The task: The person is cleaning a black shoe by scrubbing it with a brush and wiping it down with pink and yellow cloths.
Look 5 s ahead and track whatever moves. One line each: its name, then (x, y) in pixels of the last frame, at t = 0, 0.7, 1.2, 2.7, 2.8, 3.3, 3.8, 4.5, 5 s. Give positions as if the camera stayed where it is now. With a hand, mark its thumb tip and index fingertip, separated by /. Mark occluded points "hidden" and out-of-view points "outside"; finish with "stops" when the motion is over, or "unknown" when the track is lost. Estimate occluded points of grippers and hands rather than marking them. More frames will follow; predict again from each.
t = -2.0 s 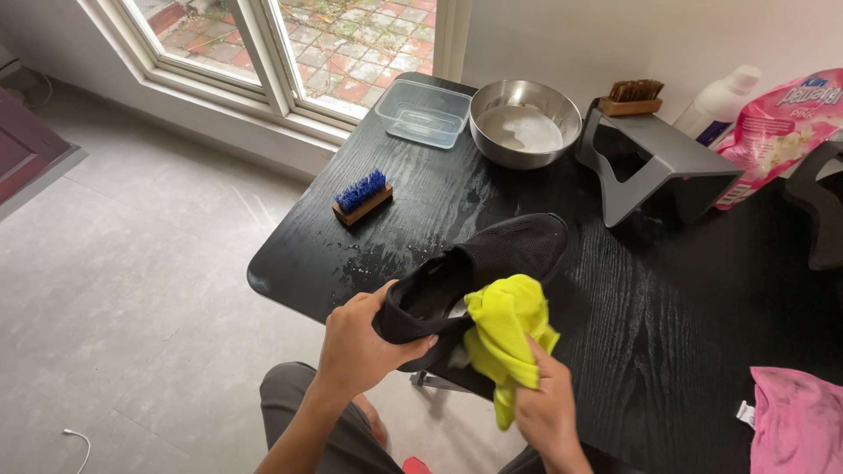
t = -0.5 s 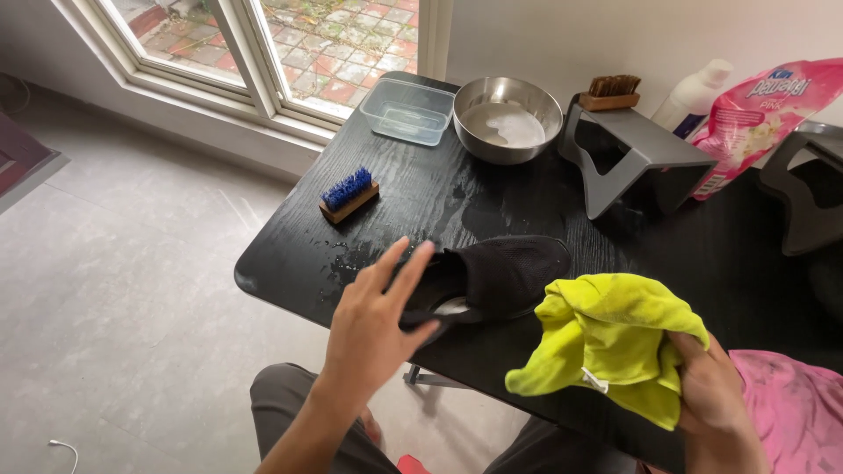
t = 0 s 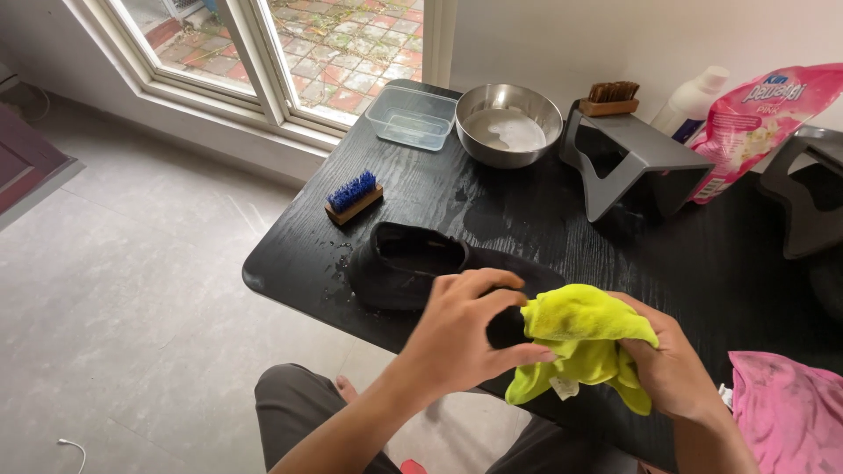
yellow cloth: (582, 342) (554, 338) (571, 299) (599, 342) (605, 378) (620, 386) (610, 425) (635, 426) (669, 437)
left hand: (547, 355)/(525, 308) (577, 288)/(559, 276) (511, 295)/(515, 282) (476, 356)/(472, 342) (475, 409)/(459, 385) (491, 396)/(444, 369) (491, 390)/(482, 372) (467, 425)/(480, 412) (463, 466)/(491, 445)
right hand: (613, 329)/(583, 312) (569, 299)/(561, 272) (648, 244)/(641, 229) (720, 333)/(718, 316) (742, 356)/(736, 340) (753, 380)/(763, 372) (780, 423)/(785, 426) (824, 404)/(810, 398) outside

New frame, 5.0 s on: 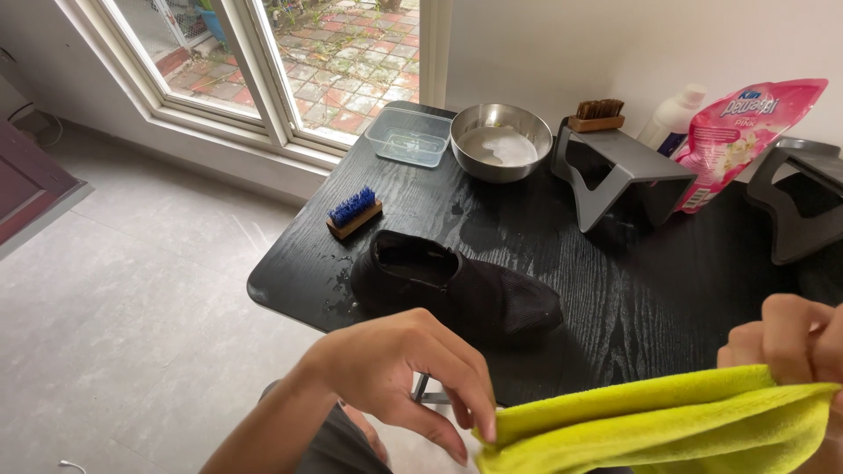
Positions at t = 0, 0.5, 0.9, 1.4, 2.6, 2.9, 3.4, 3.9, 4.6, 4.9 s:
yellow cloth: (655, 427) (624, 371) (596, 354) (622, 353) (609, 357) (602, 361) (642, 374) (641, 384) (637, 318) (685, 280)
left hand: (462, 458)/(488, 438) (508, 349)/(515, 351) (561, 416)/(535, 343) (538, 385)/(550, 369) (512, 368)/(516, 368) (493, 340)/(508, 334) (561, 389)/(552, 352) (583, 400)/(594, 333) (569, 288)/(572, 276) (627, 208)/(618, 214)
right hand: (821, 409)/(834, 412) (719, 342)/(720, 342) (660, 309)/(672, 315) (707, 289)/(714, 297) (699, 316)/(703, 311) (696, 362)/(688, 326) (685, 336)/(684, 327) (707, 371)/(705, 362) (767, 334)/(768, 317) (819, 262)/(839, 258)

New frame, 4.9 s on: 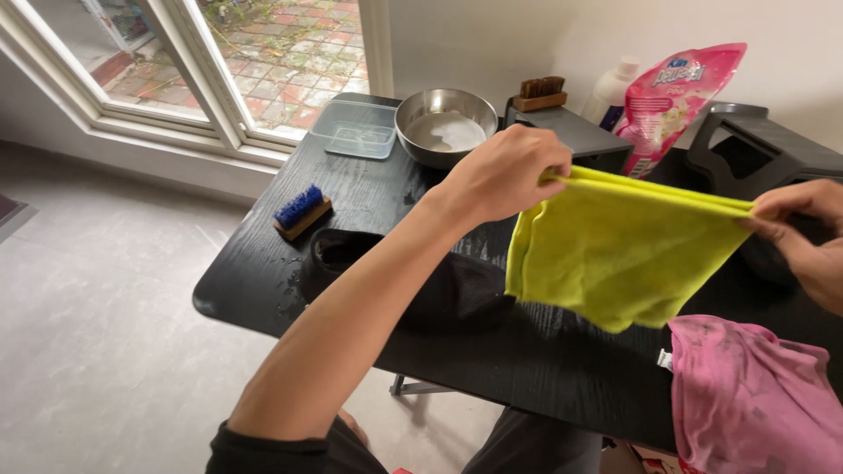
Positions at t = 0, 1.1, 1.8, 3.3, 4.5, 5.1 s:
black slip-on shoe: (436, 287) (436, 287) (410, 279) (410, 278) (407, 276) (397, 278)
yellow cloth: (619, 248) (620, 290) (674, 263) stops
blue-bristled wooden brush: (302, 213) (302, 213) (302, 213) (401, 212) (388, 148) (347, 87)
left hand: (561, 182)/(553, 188) (428, 258)/(425, 244) (347, 318)/(318, 249) (343, 312)/(316, 264) (343, 318)/(317, 261) (339, 314)/(320, 255)
right hand: (748, 218)/(764, 213) (626, 314)/(608, 285) (429, 223)/(417, 198) (421, 224)/(414, 204) (401, 163)/(409, 141) (359, 99)/(351, 74)

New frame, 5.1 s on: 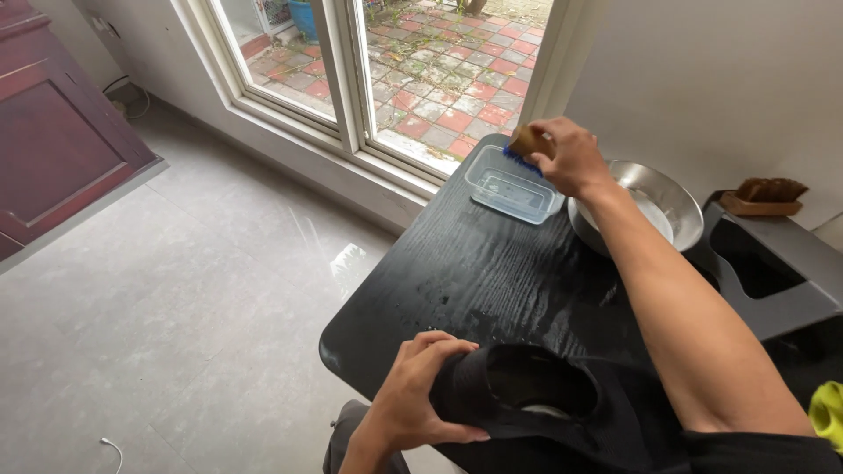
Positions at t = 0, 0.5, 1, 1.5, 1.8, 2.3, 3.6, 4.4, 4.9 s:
black slip-on shoe: (561, 408) (554, 402) (554, 402) (556, 401) (565, 410) (584, 420) (588, 410) (579, 359) (573, 374)
blue-bristled wooden brush: (528, 147) (507, 176) (508, 184) (520, 155) (553, 130) (690, 185) outside (761, 399) (740, 418)
left hand: (486, 438)/(473, 351) (483, 438)/(474, 351) (484, 437)/(473, 352) (486, 437)/(474, 353) (489, 438)/(477, 354) (520, 464)/(504, 367) (511, 429)/(494, 395) (480, 401)/(519, 404) (484, 410)/(528, 425)
right hand: (530, 159)/(529, 130) (517, 182)/(509, 183) (520, 187)/(509, 193) (526, 164)/(530, 142) (555, 136)/(583, 123) (683, 194)/(723, 188) (813, 302)/outside (755, 413)/(753, 414) (687, 454)/(715, 423)

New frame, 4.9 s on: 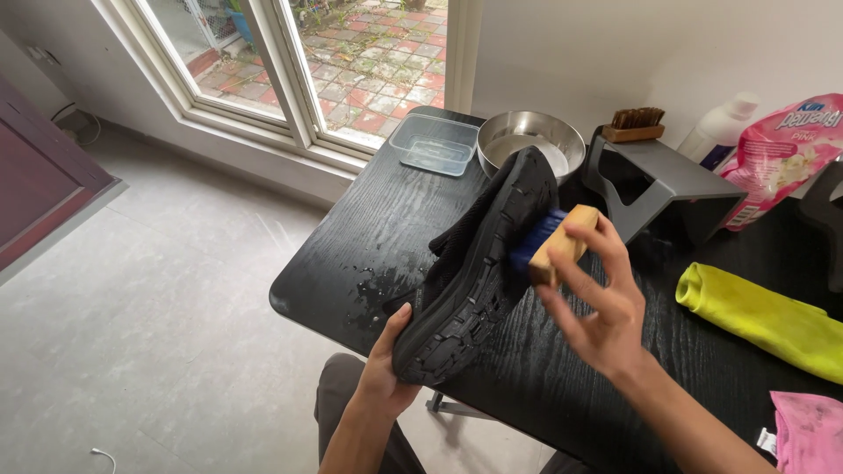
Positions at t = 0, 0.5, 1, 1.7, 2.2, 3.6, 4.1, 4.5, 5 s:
black slip-on shoe: (476, 267) (483, 265) (478, 272) (476, 264) (477, 260) (494, 250) (480, 253) (485, 238) (489, 235)
blue-bristled wooden brush: (556, 245) (529, 290) (584, 222) (560, 241) (567, 236) (485, 315) (513, 277) (473, 308) (491, 291)
left hand: (408, 307)/(445, 314) (413, 302)/(451, 310) (410, 303)/(446, 307) (407, 299)/(445, 308) (409, 294)/(442, 299) (422, 289)/(454, 293) (419, 289)/(451, 292) (423, 283)/(464, 291) (429, 280)/(469, 284)
right hand: (539, 290)/(547, 258) (508, 333)/(523, 304) (553, 265)/(578, 232) (540, 283)/(564, 244) (547, 279)/(574, 233) (483, 342)/(501, 298) (495, 322)/(514, 278) (462, 344)/(476, 304) (476, 337)/(497, 295)

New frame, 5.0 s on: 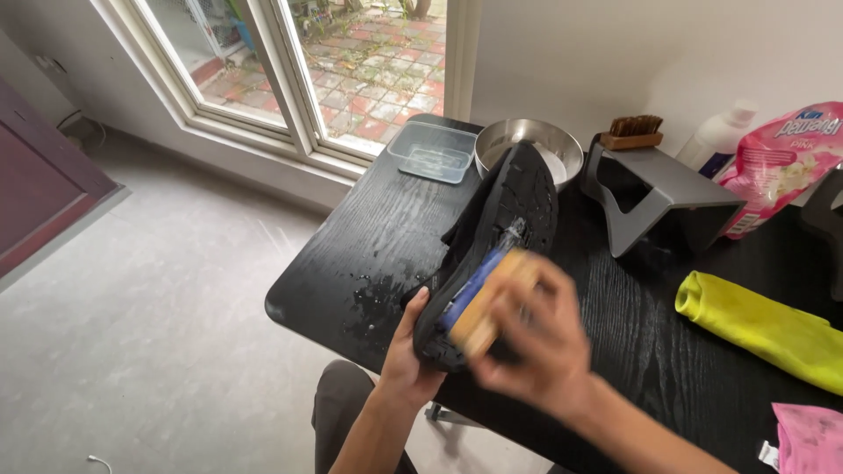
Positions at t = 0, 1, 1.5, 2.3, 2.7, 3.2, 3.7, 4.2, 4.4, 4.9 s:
black slip-on shoe: (487, 244) (458, 303) (456, 314) (471, 264) (473, 284) (478, 301) (484, 315) (485, 272) (484, 259) (479, 256)
blue-bristled wooden brush: (487, 302) (560, 290) (547, 271) (473, 374) (533, 285) (525, 330) (580, 250) (539, 313) (492, 381) (496, 380)
left hand: (426, 289)/(467, 293) (381, 322)/(417, 333) (388, 331)/(419, 350) (399, 308)/(449, 311) (410, 318)/(447, 324) (412, 326)/(448, 337) (414, 330)/(446, 343) (414, 312)/(459, 312) (417, 305)/(455, 301) (420, 302)/(466, 297)
right hand: (473, 348)/(494, 306) (546, 338)/(564, 291) (520, 319)/(546, 279) (460, 411)/(467, 376) (510, 332)/(534, 287) (517, 375)/(530, 328) (542, 307)/(572, 267) (514, 370)/(535, 329) (489, 426)/(504, 375) (489, 410)/(512, 370)

